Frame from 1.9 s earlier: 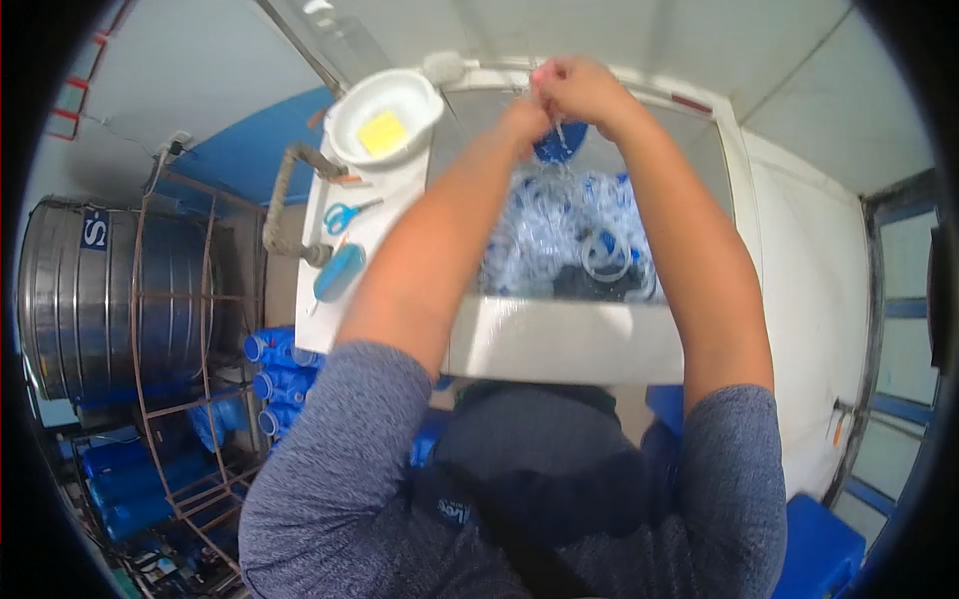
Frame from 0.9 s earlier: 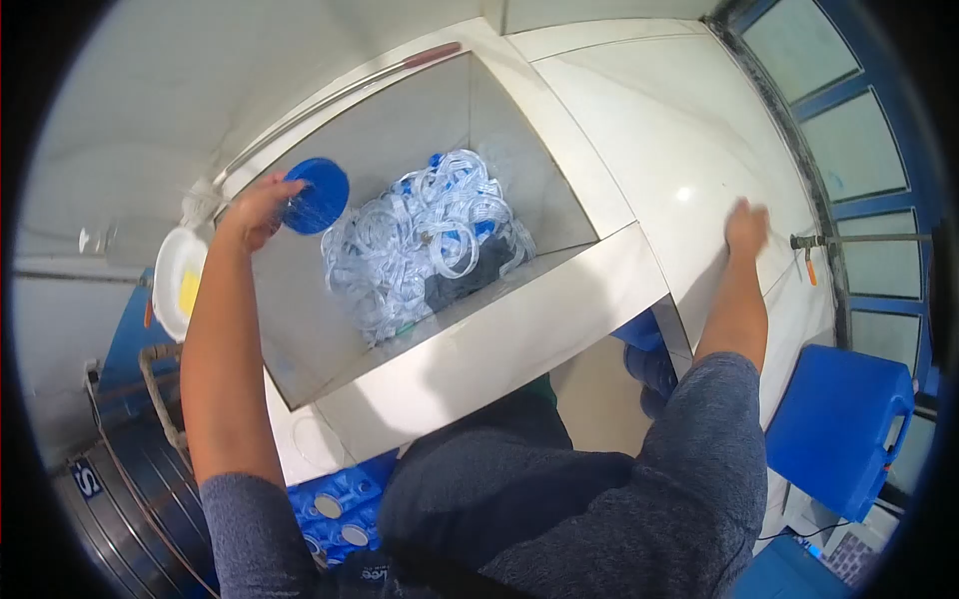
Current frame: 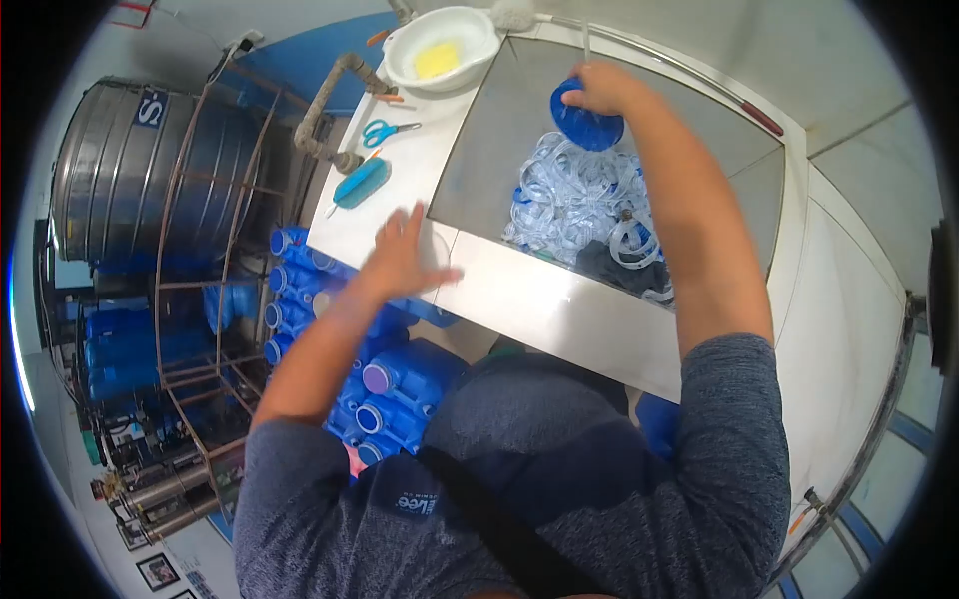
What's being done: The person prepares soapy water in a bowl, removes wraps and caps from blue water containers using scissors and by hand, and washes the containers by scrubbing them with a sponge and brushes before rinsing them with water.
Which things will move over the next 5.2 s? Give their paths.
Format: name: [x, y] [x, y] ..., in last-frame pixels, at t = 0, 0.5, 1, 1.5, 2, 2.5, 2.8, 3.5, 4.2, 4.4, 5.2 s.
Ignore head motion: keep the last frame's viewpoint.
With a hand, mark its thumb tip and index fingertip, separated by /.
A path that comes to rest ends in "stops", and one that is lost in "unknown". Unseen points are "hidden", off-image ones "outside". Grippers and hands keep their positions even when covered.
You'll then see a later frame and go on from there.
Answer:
round blue lid: [586, 115] [663, 207] [696, 469] [577, 580] outside outside hidden hidden hidden hidden hidden
clear plastic inner lid: hidden [602, 120] [745, 354] [571, 598] outside hidden hidden hidden hidden hidden hidden
blue water container with worn white label: hidden hidden hidden hidden hidden hidden [419, 295] [419, 295] [412, 290] [400, 310] [547, 350]
left hand: [454, 271]/[415, 197] [581, 99]/[592, 86] [713, 364]/[754, 335] [543, 589]/outside outside [517, 575]/[520, 572] [512, 582]/[517, 580] [436, 573]/[436, 572] [348, 467]/[344, 462] [321, 442]/[317, 432] [248, 316]/[215, 289]
right hand: [565, 91]/[578, 73] [656, 174]/[677, 172] [711, 518]/[702, 500] outside/[575, 598] [420, 524]/[423, 522] [390, 496]/[387, 487] [403, 510]/[401, 498] [415, 376]/[419, 362] [414, 307]/[421, 288] [402, 318]/[415, 305] [725, 452]/[751, 423]

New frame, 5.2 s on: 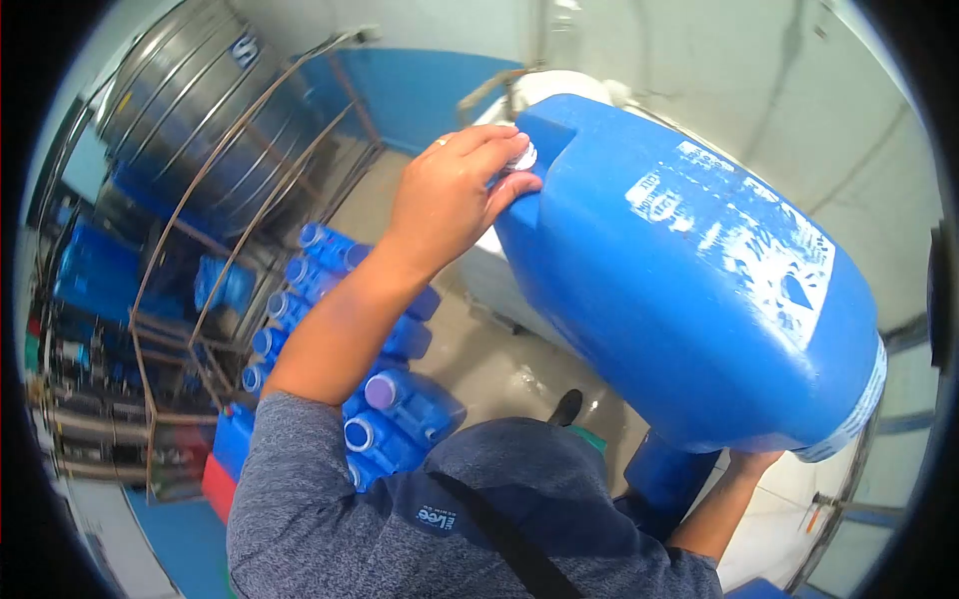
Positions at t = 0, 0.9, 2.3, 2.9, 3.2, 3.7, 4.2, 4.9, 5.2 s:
blue water container with worn white label: [689, 277] [745, 273] [752, 268] [747, 274] [744, 275] [747, 280] [749, 286] [773, 281] [770, 298]
small white plastic spout wrap: [521, 154] [686, 138] [698, 142] [691, 139] [676, 130] [652, 117] [648, 130] hidden hidden
left hand: [527, 180]/[522, 144] [678, 142]/[676, 128] [696, 144]/[689, 138] [694, 143]/[687, 142] [705, 140]/[694, 144] [644, 96]/[652, 107] [656, 104]/[655, 116] [710, 163]/[712, 148] [696, 165]/[707, 160]
right hand: [763, 410]/[775, 390] [734, 383]/[743, 379] [730, 378]/[739, 376] [729, 388]/[735, 387] [733, 390]/[736, 389] [744, 397]/[757, 389] [756, 399]/[773, 394] [764, 424]/[762, 426] [753, 442]/[746, 448]

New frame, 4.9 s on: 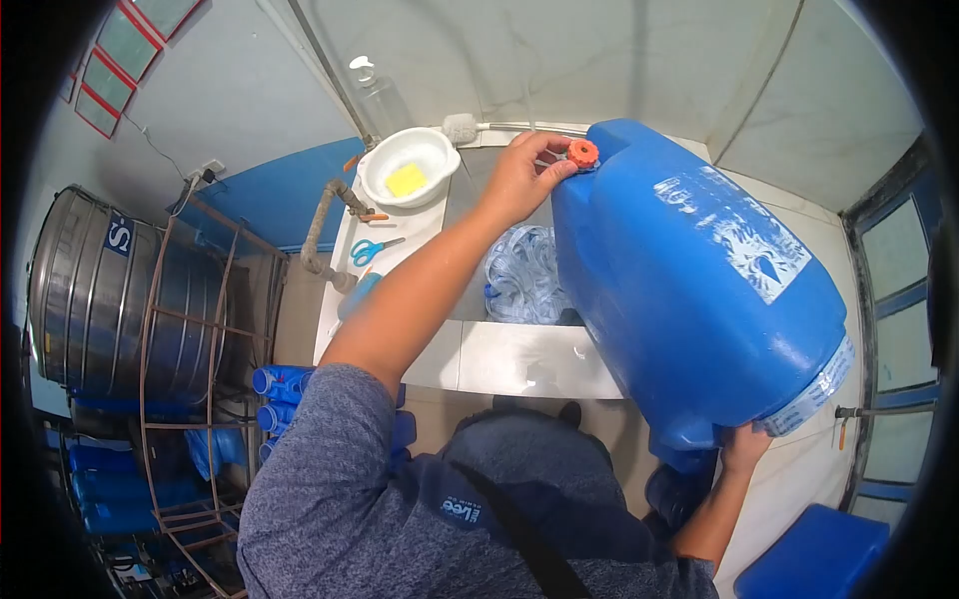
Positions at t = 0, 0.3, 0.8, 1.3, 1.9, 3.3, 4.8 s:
blue water container with worn white label: [700, 285] [703, 299] [709, 292] [702, 296] [695, 307] [706, 315] [706, 315]
white and orange toothbrush: hidden hidden hidden hidden [339, 306] [320, 338] [373, 211]
left hand: [573, 167]/[570, 146] [558, 179]/[567, 169] [514, 247]/[509, 229] [376, 153]/[359, 154] [366, 229]/[361, 222] [301, 358]/[298, 358] [309, 282]/[308, 264]
right hand: [748, 403]/[747, 403] [746, 412]/[742, 417] [768, 389]/[765, 387] [754, 419]/[769, 405] [766, 381]/[776, 368] [849, 453]/[856, 452] [416, 246]/[408, 215]

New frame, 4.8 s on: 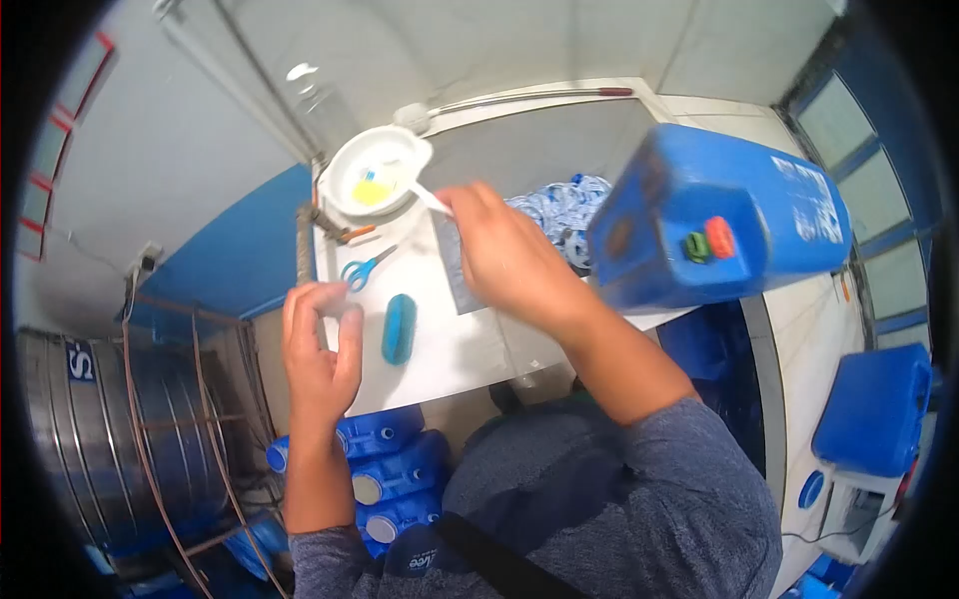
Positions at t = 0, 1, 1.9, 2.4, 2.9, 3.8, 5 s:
blue water container with worn white label: [716, 217] [723, 226] [722, 229] [728, 220] [732, 217] [701, 225] [668, 212]
white and orange toothbrush: [423, 195] [797, 168] [781, 151] [786, 149] [747, 165] hidden hidden
yellow sponge: [370, 190] [370, 190] [370, 190] [370, 190] [370, 190] [370, 190] [630, 77]
left hand: [351, 313]/[343, 291] [728, 259]/[704, 165] [718, 242]/[699, 140] [732, 236]/[712, 148] [704, 195]/[700, 192] [380, 243]/[370, 231] [636, 90]/[641, 73]
right hand: [474, 226]/[453, 195] [768, 186]/[772, 178] [744, 177]/[762, 168] [756, 151]/[774, 153] [887, 246]/[887, 230] [786, 289]/[782, 286] [768, 296]/[776, 284]

